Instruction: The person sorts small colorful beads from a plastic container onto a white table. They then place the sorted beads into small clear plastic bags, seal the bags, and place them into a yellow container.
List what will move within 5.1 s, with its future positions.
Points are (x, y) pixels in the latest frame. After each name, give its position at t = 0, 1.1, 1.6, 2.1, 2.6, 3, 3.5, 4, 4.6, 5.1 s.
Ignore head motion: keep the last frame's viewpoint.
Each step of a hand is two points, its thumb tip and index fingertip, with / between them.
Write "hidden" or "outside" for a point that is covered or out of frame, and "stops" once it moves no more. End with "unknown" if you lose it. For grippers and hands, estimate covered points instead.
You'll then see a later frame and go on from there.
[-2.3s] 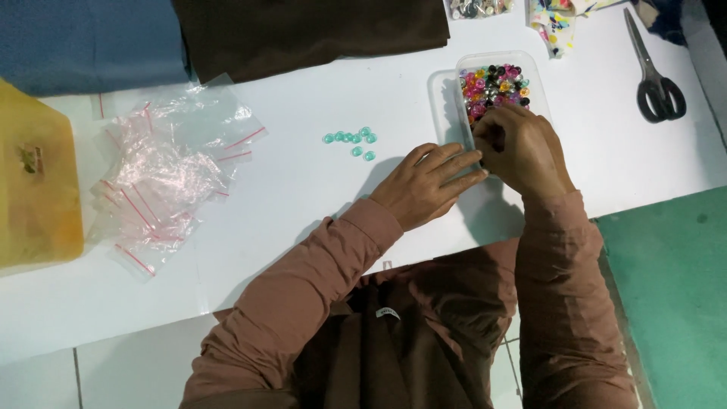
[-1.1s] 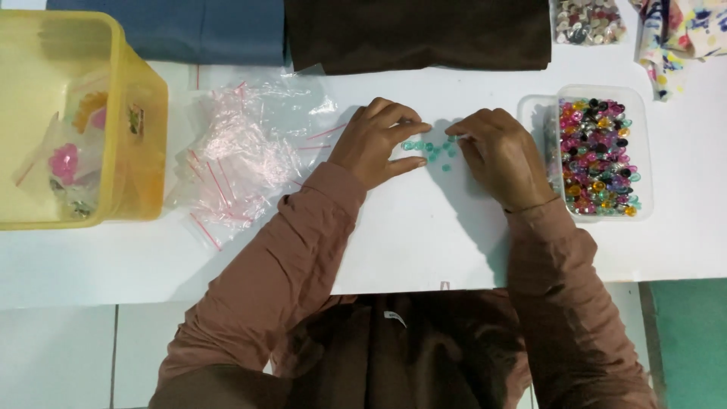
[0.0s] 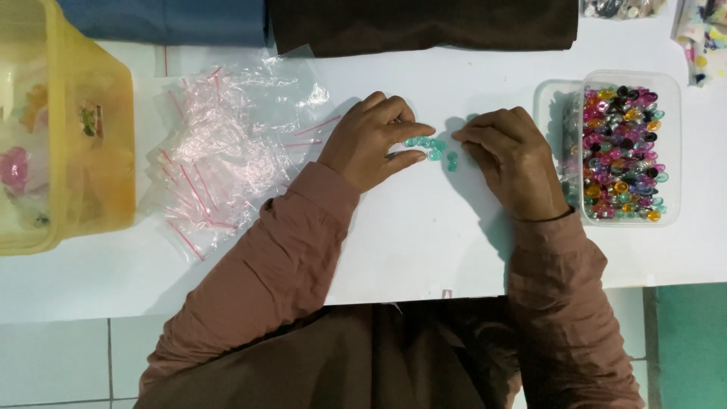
bunch of teal beads: (433, 148) (433, 146) (424, 142) (411, 141) (453, 141) (444, 144) (449, 145) (446, 142) (439, 141) (438, 143)
left hand: (422, 153)/(429, 133) (420, 152)/(435, 121) (418, 152)/(436, 112) (413, 155)/(439, 105) (410, 148)/(438, 108) (431, 152)/(454, 119) (433, 158)/(446, 139) (430, 153)/(443, 124) (429, 153)/(434, 132) (428, 153)/(432, 130)
right hand: (468, 136)/(461, 138) (448, 153)/(449, 133) (439, 152)/(441, 149) (429, 155)/(418, 139) (466, 156)/(467, 123) (453, 155)/(453, 134) (465, 151)/(466, 138) (463, 152)/(463, 131) (449, 160)/(447, 145) (445, 162)/(447, 143)

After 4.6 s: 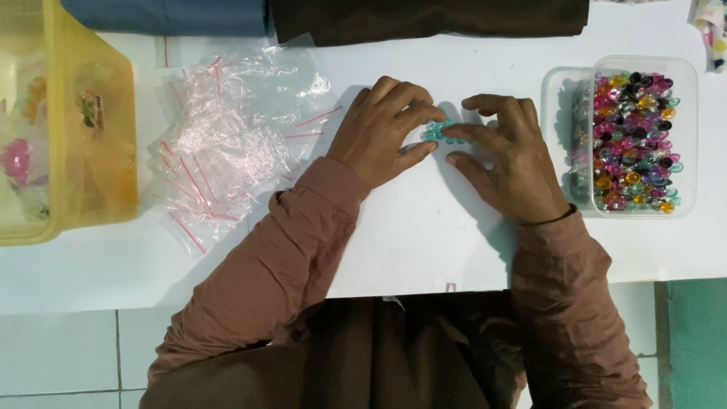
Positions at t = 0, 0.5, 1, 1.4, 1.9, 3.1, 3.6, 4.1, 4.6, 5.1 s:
bunch of teal beads: (442, 132) (441, 134) (448, 134) (457, 132) (449, 136) (446, 137) (442, 134) (444, 133) (435, 134) (436, 133)
left hand: (432, 144)/(436, 122) (431, 144)/(434, 120) (431, 147)/(439, 128) (435, 155)/(446, 137) (433, 155)/(448, 130) (432, 156)/(449, 125) (432, 155)/(457, 108) (432, 156)/(458, 105) (433, 157)/(457, 101) (431, 156)/(457, 99)
right hand: (452, 150)/(450, 135) (448, 152)/(449, 133) (472, 134)/(470, 121) (491, 127)/(476, 122) (475, 135)/(473, 126) (483, 133)/(475, 122) (460, 138)/(456, 125) (468, 133)/(464, 122) (451, 138)/(447, 131) (448, 142)/(441, 133)

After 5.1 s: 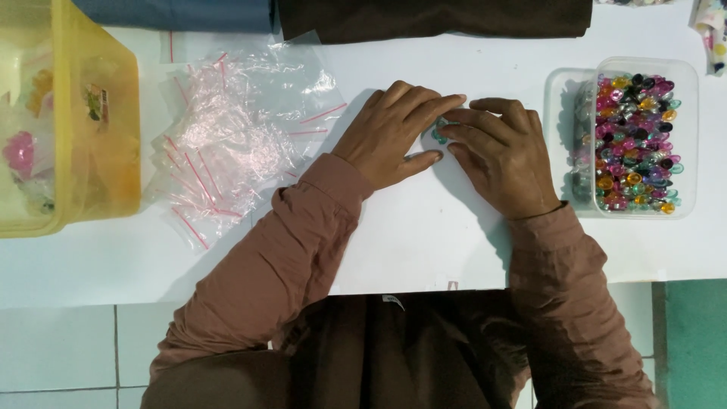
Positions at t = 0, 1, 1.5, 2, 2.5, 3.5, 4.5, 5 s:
left hand: (435, 154)/(462, 97) (433, 137)/(442, 118) (433, 137)/(443, 115) (433, 138)/(443, 115) (431, 137)/(443, 116) (433, 138)/(444, 114) (431, 137)/(439, 123) (432, 138)/(443, 121)
right hand: (452, 140)/(445, 130) (468, 135)/(459, 118) (474, 136)/(470, 119) (476, 139)/(472, 130) (493, 133)/(484, 121) (464, 141)/(458, 132) (475, 135)/(467, 118) (461, 143)/(460, 123)

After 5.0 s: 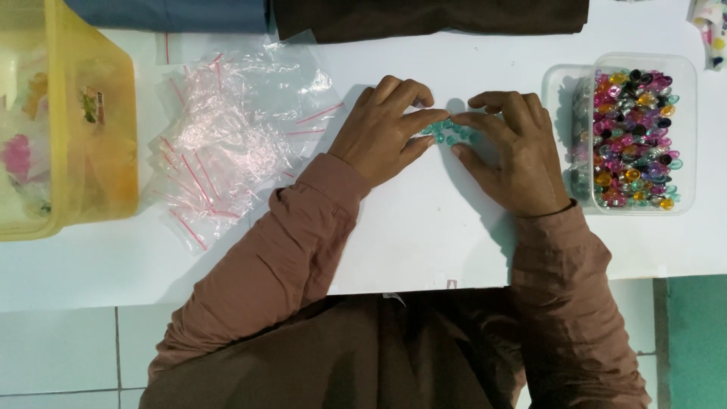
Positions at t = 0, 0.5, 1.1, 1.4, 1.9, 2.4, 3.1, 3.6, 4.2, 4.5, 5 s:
left hand: (428, 136)/(439, 119) (431, 140)/(442, 108) (430, 140)/(436, 115) (429, 136)/(430, 124) (423, 135)/(423, 120) (420, 132)/(421, 122) (422, 128)/(422, 118) (420, 127)/(429, 117) (427, 133)/(437, 109) (442, 200)/(442, 149) (190, 193)/(149, 150)
right hand: (457, 141)/(455, 120) (496, 128)/(470, 109) (500, 127)/(473, 104) (491, 129)/(466, 105) (473, 134)/(453, 119) (513, 118)/(483, 109) (481, 129)/(457, 116) (480, 129)/(457, 118) (448, 145)/(445, 120) (442, 142)/(442, 118) (227, 172)/(191, 143)

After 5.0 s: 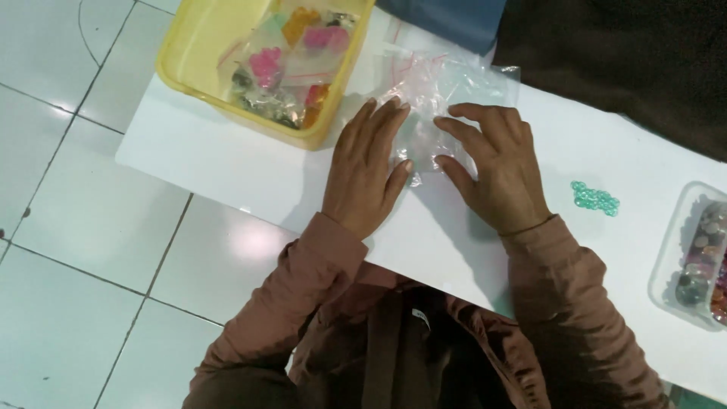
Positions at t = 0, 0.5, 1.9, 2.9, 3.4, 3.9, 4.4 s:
small clear zip bag: hidden (408, 135) (616, 167) (620, 162) (595, 163) stops
left hand: (407, 157)/(405, 110) (390, 149)/(387, 99) (637, 158)/(631, 154) (634, 160)/(634, 154) (592, 197)/(626, 146) (572, 191)/(614, 150) (592, 179)/(620, 151)
right hand: (439, 153)/(440, 119) (424, 129)/(418, 129) (650, 162)/(677, 145) (633, 163)/(639, 163) (621, 173)/(619, 174) (605, 184)/(604, 178) (601, 175)/(602, 167)

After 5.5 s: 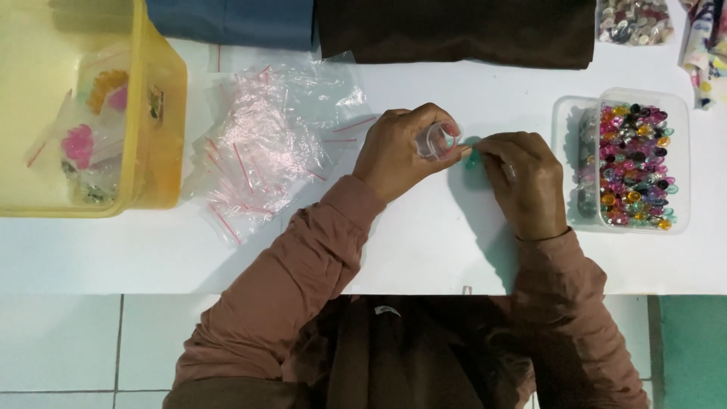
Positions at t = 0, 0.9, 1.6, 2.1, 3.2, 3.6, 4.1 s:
bunch of teal beads: (475, 158) (462, 146) (496, 136) (438, 118) (462, 130) (468, 133) (427, 118)
right hand: (488, 151)/(481, 145) (471, 161)/(462, 143) (494, 137)/(495, 125) (450, 121)/(456, 117) (468, 161)/(461, 156) (483, 136)/(481, 129) (445, 122)/(446, 108)

